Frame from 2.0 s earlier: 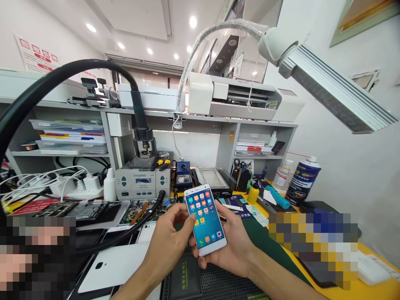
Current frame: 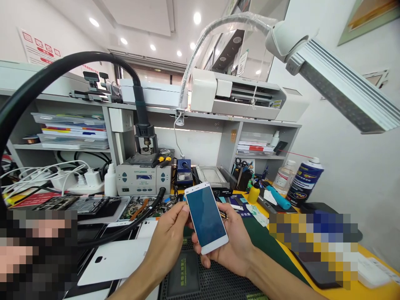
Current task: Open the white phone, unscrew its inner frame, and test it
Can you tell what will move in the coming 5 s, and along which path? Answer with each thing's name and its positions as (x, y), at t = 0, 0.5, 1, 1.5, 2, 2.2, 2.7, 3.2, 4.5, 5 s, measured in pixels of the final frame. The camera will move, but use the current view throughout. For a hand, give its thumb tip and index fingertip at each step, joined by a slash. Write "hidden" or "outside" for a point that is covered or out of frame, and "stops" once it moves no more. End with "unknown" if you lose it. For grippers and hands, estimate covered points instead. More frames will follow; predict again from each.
white smartphone: (206, 217) (207, 218) (205, 218) (204, 219) (203, 221) (203, 221) (204, 221) (205, 221) (203, 215) (195, 217)
left hand: (193, 204)/(194, 223) (192, 203)/(194, 223) (199, 208)/(198, 215) (206, 221)/(198, 212) (202, 215)/(198, 215) (203, 216)/(198, 215) (199, 216)/(196, 218) (196, 217)/(194, 222) (206, 214)/(198, 202) (202, 210)/(196, 202)
right hand: (214, 202)/(188, 222) (213, 203)/(187, 221) (212, 205)/(192, 223) (210, 207)/(192, 216) (210, 208)/(191, 221) (209, 208)/(191, 221) (210, 206)/(188, 223) (212, 205)/(188, 221) (211, 204)/(192, 211) (202, 217)/(190, 219)

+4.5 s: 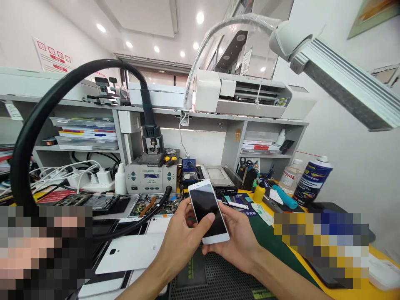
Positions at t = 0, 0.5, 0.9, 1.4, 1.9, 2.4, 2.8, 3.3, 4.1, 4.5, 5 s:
white smartphone: (209, 212) (201, 214) (197, 215) (203, 250) (199, 263) (203, 265) (205, 265) (204, 265) (205, 264) (212, 254) (212, 254)
white phone back cover: (130, 253) (130, 253) (130, 253) (130, 253) (130, 253) (124, 272) (155, 259) (145, 241) (133, 221) stops
left hand: (212, 211)/(203, 200) (208, 207)/(202, 200) (204, 215)/(201, 205) (182, 202)/(187, 202) (178, 233)/(180, 226) (155, 274)/(167, 235) (148, 286)/(159, 242) (150, 199)/(155, 199) (141, 246)/(153, 222) (179, 247)/(188, 235) (195, 220)/(201, 222)
right hand: (217, 202)/(199, 208) (208, 214)/(197, 216) (200, 232)/(198, 208) (223, 282)/(205, 236) (221, 292)/(204, 244) (224, 292)/(205, 245) (228, 297)/(205, 245) (228, 294)/(206, 246) (234, 297)/(206, 240) (221, 246)/(207, 233) (234, 191)/(230, 199)

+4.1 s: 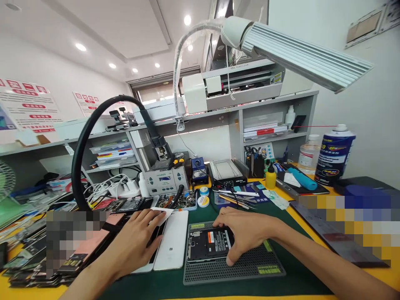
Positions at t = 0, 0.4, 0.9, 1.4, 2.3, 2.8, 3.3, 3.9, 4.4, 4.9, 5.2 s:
white smartphone: (209, 244) (211, 236) stops
left hand: (159, 233)/(167, 214) (185, 231)/(194, 222) (202, 210)/(209, 212) (202, 221)/(206, 229) (198, 227)/(206, 231) (198, 227)/(207, 230) (197, 231)/(207, 230) (197, 228)/(206, 230) stops
right hand: (234, 269)/(214, 226) (223, 229)/(214, 220) (233, 180)/(233, 188) (249, 210)/(248, 206) (241, 197)/(241, 194) (241, 194)/(238, 197) (244, 199)/(248, 198) (242, 198)/(245, 196) (247, 200)/(249, 197) (253, 203)/(255, 201) (252, 202)/(256, 201)

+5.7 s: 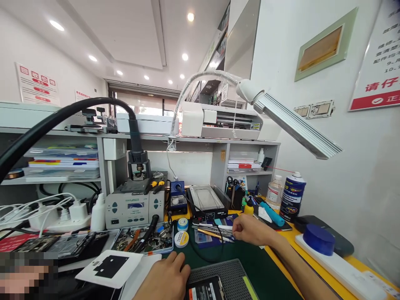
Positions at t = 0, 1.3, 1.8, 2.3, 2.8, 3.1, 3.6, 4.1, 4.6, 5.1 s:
metal tweezers: hidden (208, 228) (208, 228) (212, 228) (222, 221) (227, 225) (223, 224) (222, 214) (207, 227) (206, 228)
left hand: (179, 283)/(184, 285) (182, 274)/(180, 282) (182, 273)/(180, 286) (182, 274)/(180, 286) (181, 275)/(181, 286) stops
right hand: (230, 236)/(236, 238) (225, 243)/(226, 242) (225, 233)/(224, 233) (223, 227)/(227, 234) (231, 206)/(236, 212) (233, 209)/(238, 213) (225, 209)/(229, 212) (222, 231)/(229, 237) (219, 236)/(229, 247) (221, 235)/(225, 242)

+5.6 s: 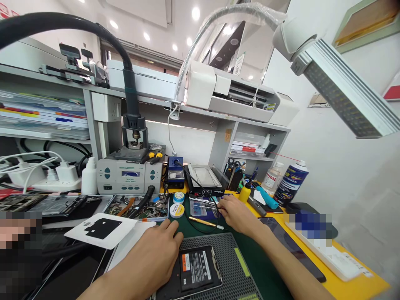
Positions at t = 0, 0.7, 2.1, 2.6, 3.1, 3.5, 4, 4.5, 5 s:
thin yellow-handled brush: (206, 223) (203, 222) (208, 210) stops
left hand: (175, 244)/(176, 251) (174, 246)/(175, 252) (169, 249)/(177, 250) (168, 251)/(176, 249) (168, 251)/(176, 249) (171, 252)/(177, 248) (171, 252)/(176, 249) (171, 253)/(176, 247) (174, 247)/(176, 249)
right hand: (221, 208)/(219, 212) (220, 226)/(219, 228) (222, 198)/(226, 200) (236, 185)/(239, 185) (232, 161)/(236, 159) (226, 166)/(231, 163) (228, 164)/(233, 161) (226, 160)/(232, 158) (235, 141)/(239, 144)

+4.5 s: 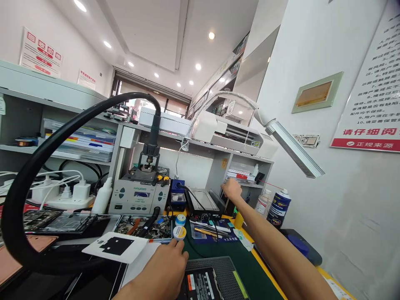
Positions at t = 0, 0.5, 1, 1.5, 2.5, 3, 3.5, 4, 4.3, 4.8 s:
small dark screwdriver: hidden (226, 177) (202, 231) (196, 241) (198, 228) (206, 219) (203, 227) (201, 231) (203, 236) (194, 240)
left hand: (179, 270)/(181, 267) (182, 264)/(181, 268) (186, 246)/(189, 249) (196, 253)/(189, 262) (190, 236)/(191, 240) (169, 251)/(170, 259) (171, 241)/(171, 250) (147, 240)/(147, 234) (169, 240)/(166, 241) (185, 261)/(181, 267)
right hand: (223, 185)/(227, 184) (231, 170)/(234, 172) (206, 221)/(208, 222) (197, 229)/(198, 228) (204, 221)/(205, 207) (205, 223)/(201, 210) (201, 235)/(196, 215) (199, 238)/(193, 216) (201, 233)/(200, 211) (191, 245)/(188, 219)

